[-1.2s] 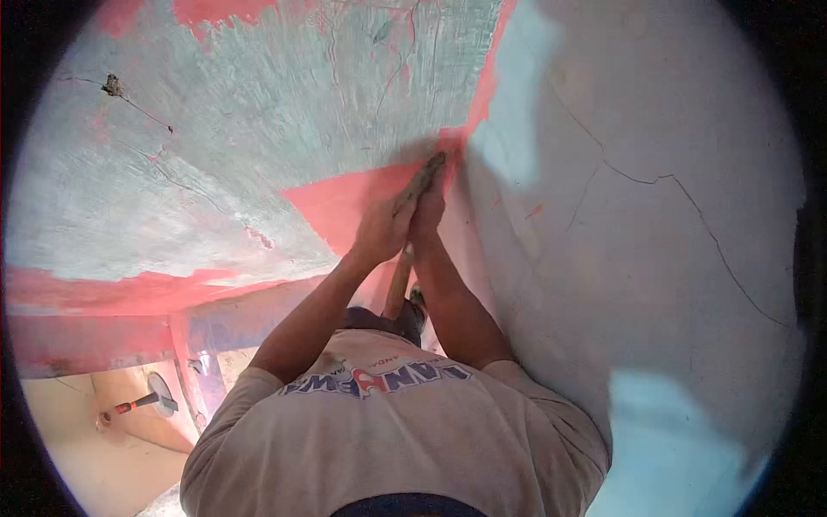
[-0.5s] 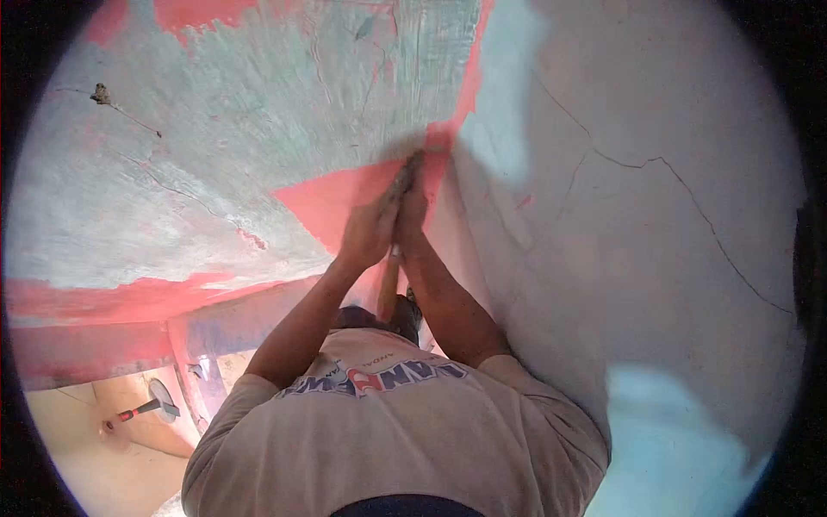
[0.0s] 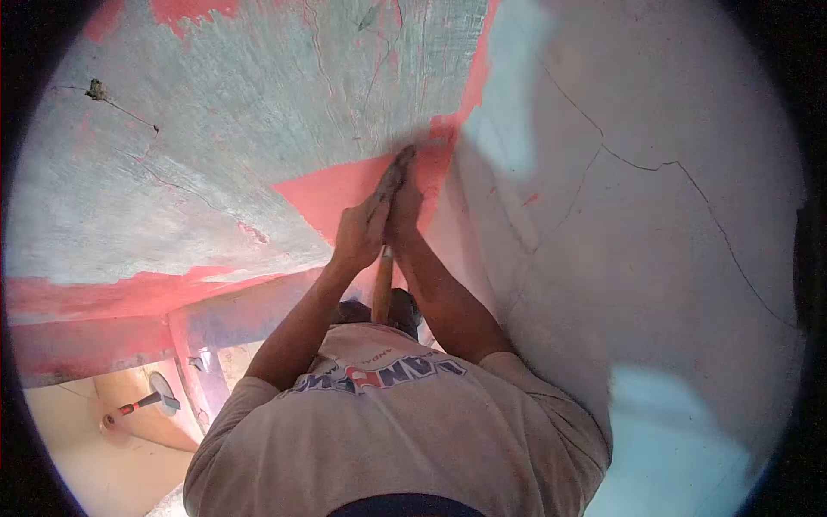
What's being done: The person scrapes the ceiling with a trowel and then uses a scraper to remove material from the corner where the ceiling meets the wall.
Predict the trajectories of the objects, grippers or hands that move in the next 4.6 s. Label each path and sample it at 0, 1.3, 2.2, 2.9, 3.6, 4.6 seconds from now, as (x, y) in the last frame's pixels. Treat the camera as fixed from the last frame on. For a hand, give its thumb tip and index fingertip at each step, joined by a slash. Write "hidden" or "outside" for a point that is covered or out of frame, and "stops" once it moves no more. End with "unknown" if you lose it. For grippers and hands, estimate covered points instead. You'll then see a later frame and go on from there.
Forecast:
pointed trowel with wooden handle: (388, 196) (412, 193) (381, 192) (356, 194) (377, 183) (382, 195)
left hand: (384, 209)/(386, 201) (409, 195)/(411, 188) (375, 213)/(384, 208) (329, 195)/(364, 178) (373, 188)/(385, 174) (382, 201)/(386, 179)
right hand: (412, 160)/(388, 164) (439, 157)/(421, 145) (395, 184)/(408, 165) (359, 204)/(392, 155) (347, 201)/(411, 150) (368, 206)/(412, 150)

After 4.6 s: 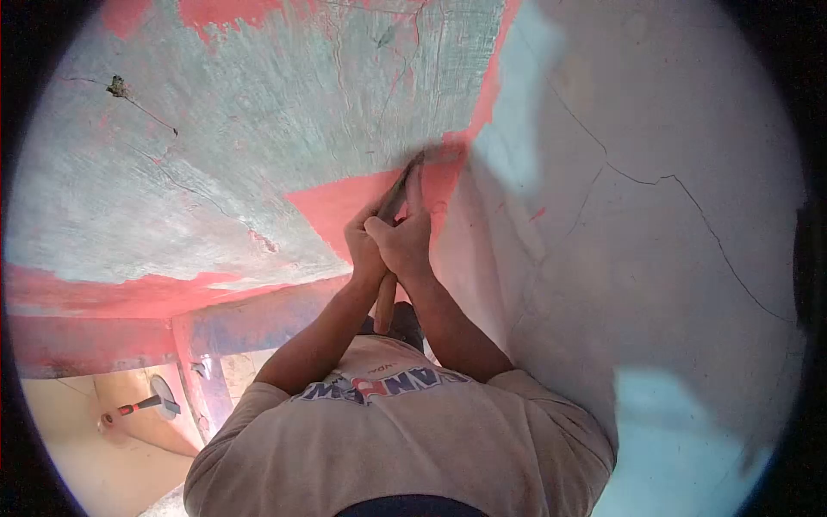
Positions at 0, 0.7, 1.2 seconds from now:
pointed trowel with wooden handle: (392, 207) (428, 197) (423, 198)
left hand: (391, 212)/(396, 191) (428, 204)/(431, 186) (421, 205)/(423, 187)
right hand: (379, 217)/(421, 164) (411, 209)/(450, 156) (407, 209)/(446, 156)

